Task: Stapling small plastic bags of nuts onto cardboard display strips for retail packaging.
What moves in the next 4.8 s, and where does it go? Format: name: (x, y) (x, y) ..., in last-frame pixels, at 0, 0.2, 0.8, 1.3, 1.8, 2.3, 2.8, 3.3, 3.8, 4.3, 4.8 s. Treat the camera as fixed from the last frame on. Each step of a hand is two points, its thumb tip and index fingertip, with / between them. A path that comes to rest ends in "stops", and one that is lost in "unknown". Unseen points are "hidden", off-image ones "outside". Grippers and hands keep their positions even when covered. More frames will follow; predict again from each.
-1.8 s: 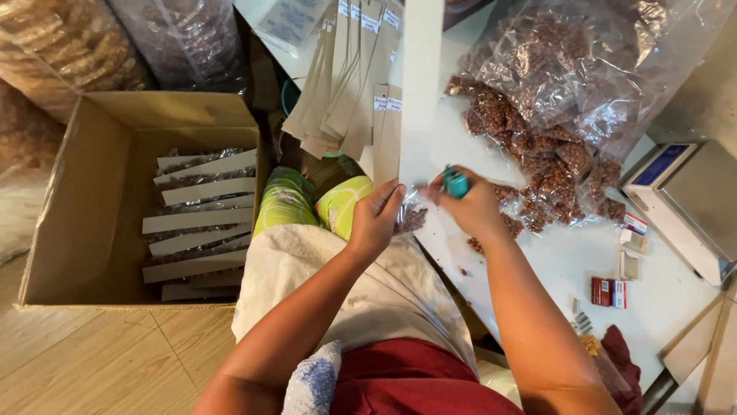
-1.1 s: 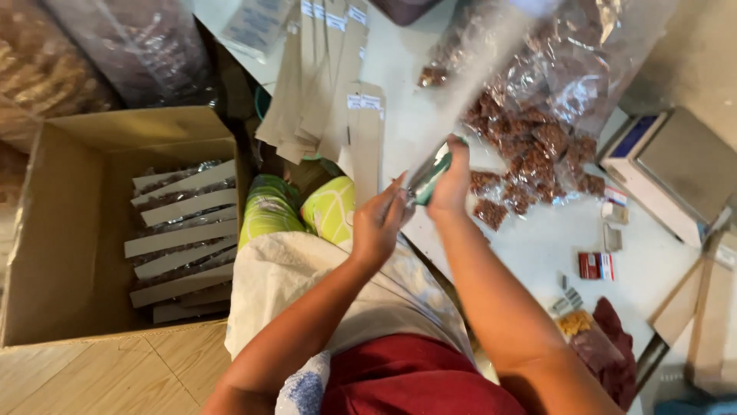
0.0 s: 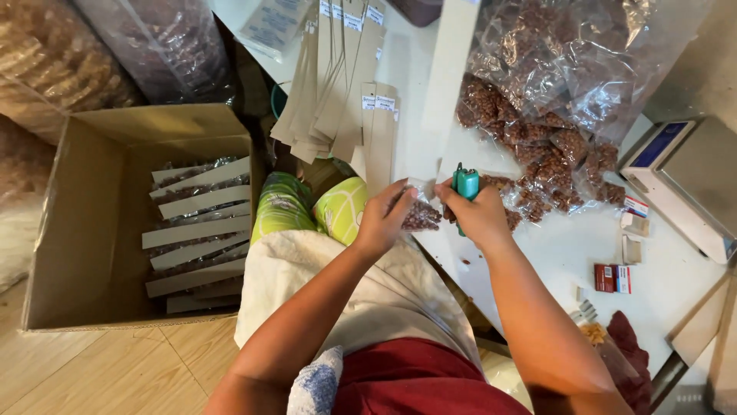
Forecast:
teal stapler: (465, 189) (482, 172) (442, 160) (443, 171) (523, 214) (460, 183) (456, 171) (510, 218) (531, 232) (461, 210) (465, 172)
labelled cardboard strip: (447, 75) (453, 78) (439, 73) (451, 84) (403, 142) (448, 97) (483, 92) (411, 165) (396, 161) (428, 142) (429, 128)
small bag of nuts: (421, 214) (424, 211) (417, 205) (417, 218) (399, 233) (419, 237) (408, 251) (399, 263) (390, 259) hidden hidden
small bag of nuts: (499, 221) (499, 221) (499, 221) (499, 221) (489, 215) (427, 215) (433, 209) (412, 234) (400, 231) hidden hidden
small bag of nuts: (531, 205) (531, 205) (531, 205) (531, 205) (531, 205) (531, 205) (531, 205) (531, 205) (538, 208) (422, 238) (418, 216)
small bag of nuts: (497, 187) (497, 187) (497, 187) (497, 187) (497, 187) (497, 187) (497, 187) (497, 187) (497, 187) (497, 187) (484, 198)
left hand: (421, 192)/(419, 181) (411, 193)/(412, 179) (397, 194)/(399, 164) (412, 204)/(411, 186) (393, 199)/(394, 199) (427, 197)/(426, 188) (419, 194)/(427, 168) (406, 208)/(395, 202) (398, 211)/(391, 203) (407, 194)/(410, 200) (407, 202)/(408, 188)
right hand: (443, 191)/(445, 193) (460, 164)/(461, 162) (463, 118)/(438, 126) (445, 135)/(439, 145) (497, 218)/(501, 215) (428, 196)/(441, 188) (483, 122)/(459, 135) (510, 233)/(520, 214) (534, 244)/(545, 232) (439, 217)/(441, 216) (461, 150)/(457, 158)

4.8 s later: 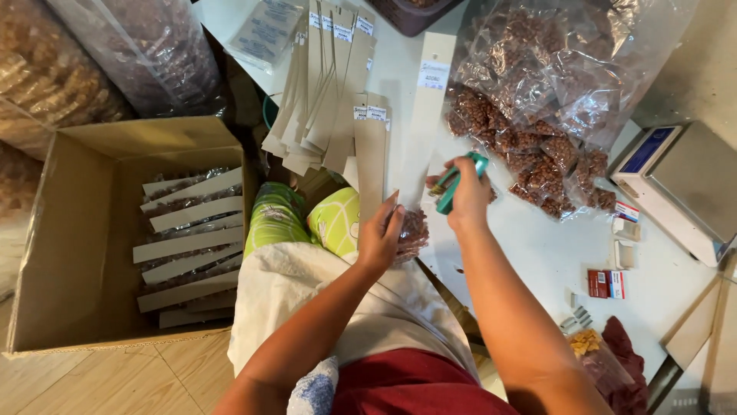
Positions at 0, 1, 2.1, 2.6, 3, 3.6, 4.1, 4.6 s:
teal stapler: (458, 181) (481, 207) (444, 191) (522, 136) (507, 188) (547, 204) (458, 190) (434, 195)
labelled cardboard strip: (421, 138) (398, 176) (451, 165) (397, 207) (395, 202) (389, 204) (385, 205) (397, 192)
small bag of nuts: hidden (389, 284) hidden (397, 305) (394, 301) (392, 306) (393, 306) (393, 300)
small bag of nuts: (412, 228) (397, 240) hidden hidden hidden hidden hidden hidden
small bag of nuts: (477, 207) (451, 230) (420, 237) (401, 249) (400, 246) (396, 247) (394, 250) hidden
small bag of nuts: hidden hidden hidden hidden hidden (458, 167) (446, 174) (400, 241)
left hand: (401, 212)/(401, 198) (401, 223)/(391, 208) (420, 221)/(426, 189) (392, 226)/(392, 229) (404, 216)/(388, 214) (392, 214)/(389, 223) (397, 227)/(388, 218) (384, 205)/(395, 205)
right hand: (453, 160)/(450, 167) (464, 217)/(465, 212) (472, 157)/(441, 176) (524, 149)/(531, 120) (512, 200)/(500, 169) (521, 224)/(530, 204) (451, 198)/(459, 183) (418, 205)/(418, 203)

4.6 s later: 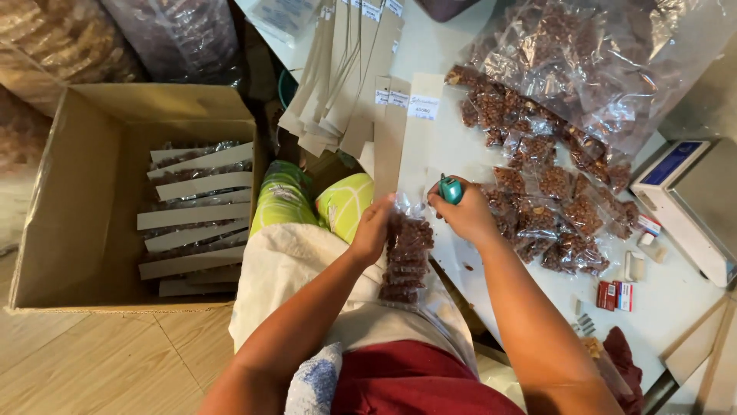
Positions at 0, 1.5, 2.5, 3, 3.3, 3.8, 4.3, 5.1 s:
teal stapler: (450, 190) (485, 195) (446, 172) (544, 186) (478, 187) (463, 164) (441, 163) (493, 187)
labelled cardboard strip: (412, 184) (410, 186) (436, 183) (401, 190) (413, 186) (422, 185) (427, 186) (405, 189)
small bag of nuts: hidden (446, 224) (426, 226) (404, 213) hidden hidden hidden hidden
small bag of nuts: hidden hidden hidden hidden (426, 217) (422, 203) (423, 213) (406, 198)
left hand: (398, 196)/(409, 197) (413, 204)/(409, 187) (427, 199)/(431, 171) (408, 186)/(402, 183) (420, 184)/(419, 175) (412, 181)/(418, 169) (414, 196)/(422, 162) (407, 171)/(402, 157)
right hand: (433, 200)/(433, 197) (463, 213)/(462, 202) (475, 137)/(457, 139) (529, 190)/(542, 190) (453, 197)/(456, 190) (431, 169)/(439, 170) (478, 130)/(455, 138) (471, 197)/(469, 187)

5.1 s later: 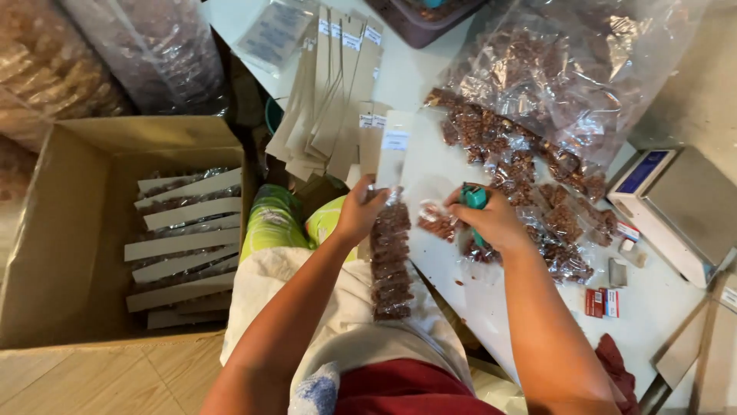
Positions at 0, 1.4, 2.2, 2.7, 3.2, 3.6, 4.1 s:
teal stapler: (473, 204) (479, 175) (449, 165) (438, 144) (523, 179) (535, 199) (499, 245)
labelled cardboard strip: (390, 210) (394, 217) (403, 210) (406, 207) (281, 183) (176, 203) (178, 223)
labelled cardboard strip: (371, 144) (371, 144) (371, 144) (371, 144) (371, 144) (371, 144) (370, 167)
small bag of nuts: (436, 221) (399, 208) hidden hidden hidden hidden hidden
small bag of nuts: hidden hidden (411, 187) (414, 193) (278, 201) hidden hidden
left hand: (391, 192)/(386, 179) (397, 184)/(392, 182) (399, 170)/(397, 159) (406, 177)/(411, 151) (250, 175)/(245, 170) (249, 177)/(250, 171) (365, 232)/(353, 232)
right hand: (453, 215)/(451, 206) (467, 187)/(492, 174) (417, 165)/(427, 166) (470, 106)/(444, 123) (497, 180)/(518, 152) (555, 180)/(543, 182) (494, 260)/(503, 224)

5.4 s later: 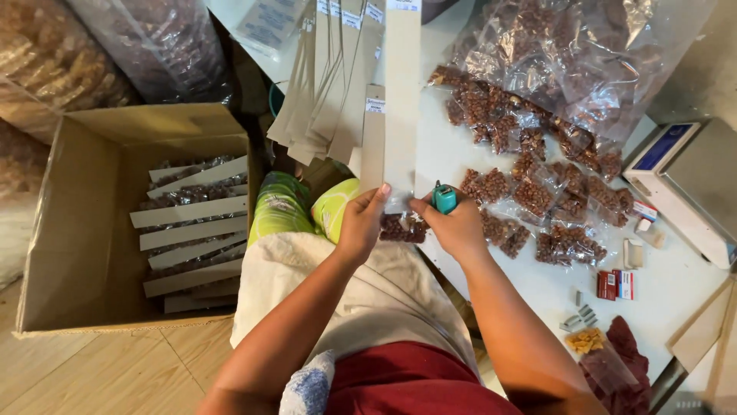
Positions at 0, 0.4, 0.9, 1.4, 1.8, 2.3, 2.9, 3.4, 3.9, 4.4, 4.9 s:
teal stapler: (443, 198) (452, 193) (449, 175) (431, 173) (573, 174) (468, 196) (482, 158) (457, 174) (528, 194) (458, 184) (455, 173)
labelled cardboard strip: (401, 98) (406, 93) (395, 85) (559, 115) (389, 128) (426, 85) (450, 80) (481, 94) (396, 107) (446, 88) (498, 109)
small bag of nuts: (403, 227) (412, 224) (407, 210) (395, 215) (386, 219) (389, 218) hidden hidden hidden hidden hidden
small bag of nuts: hidden hidden hidden hidden hidden (419, 231) (412, 198) (425, 213) (393, 226) hidden hidden
small bag of nuts: hidden hidden hidden hidden hidden hidden hidden (504, 180) (502, 187) (420, 214) (429, 212)
left hand: (386, 185)/(394, 187) (412, 199)/(410, 189) (392, 188)/(396, 177) (405, 197)/(409, 172) (364, 181)/(371, 178) (398, 187)/(401, 186) (404, 178)/(410, 159) (411, 198)/(416, 176) (391, 199)/(388, 189) (411, 190)/(416, 189) (421, 198)/(431, 167)
right hand: (410, 206)/(421, 208) (418, 199)/(431, 204) (412, 184)/(429, 184) (466, 132)/(436, 149) (544, 176)/(566, 185) (444, 211)/(444, 206) (496, 121)/(483, 136) (471, 144)/(461, 154) (507, 213)/(519, 207) (426, 191)/(435, 180) (491, 135)/(470, 155)

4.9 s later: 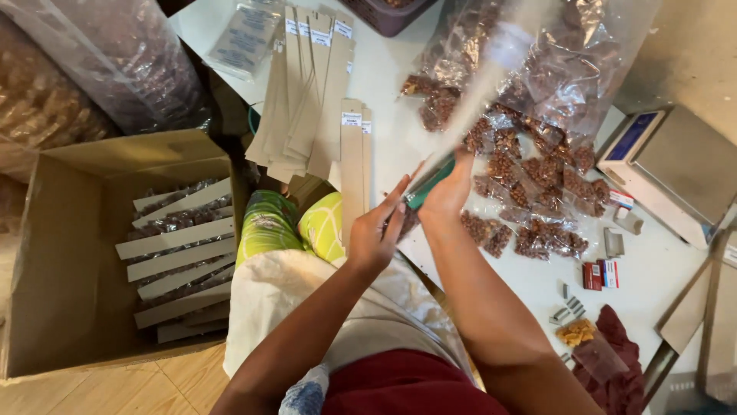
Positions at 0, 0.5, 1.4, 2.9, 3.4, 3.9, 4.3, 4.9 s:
teal stapler: (430, 181) (506, 190) (440, 184) (424, 193) (419, 193) (515, 220) (435, 210) (430, 195)
labelled cardboard strip: (466, 115) (375, 162) (415, 126) (400, 167) (426, 167) (380, 195) (406, 187) (401, 182)
small bag of nuts: (407, 221) (380, 244) hidden hidden hidden hidden hidden hidden
small bag of nuts: hidden (487, 186) (396, 224) hidden hidden hidden hidden hidden
small bag of nuts: (450, 192) (450, 192) hidden (397, 228) (401, 237) (385, 238) hidden hidden
small bag of nuts: (474, 226) (474, 226) (474, 226) (474, 226) (474, 226) (481, 228) (395, 243) (395, 235)
left hand: (398, 208)/(406, 177) (381, 215)/(375, 214) (386, 209)/(387, 193) (382, 210)/(388, 207) (395, 222)/(399, 198) (380, 217)/(377, 213) (397, 210)/(398, 204) (385, 210)/(388, 201)
right hand: (460, 142)/(443, 162) (494, 200)/(510, 190) (429, 160)/(427, 173) (393, 209)/(410, 200) (444, 158)/(417, 177) (494, 230)/(502, 229) (412, 228)/(410, 216) (397, 205)/(413, 199)

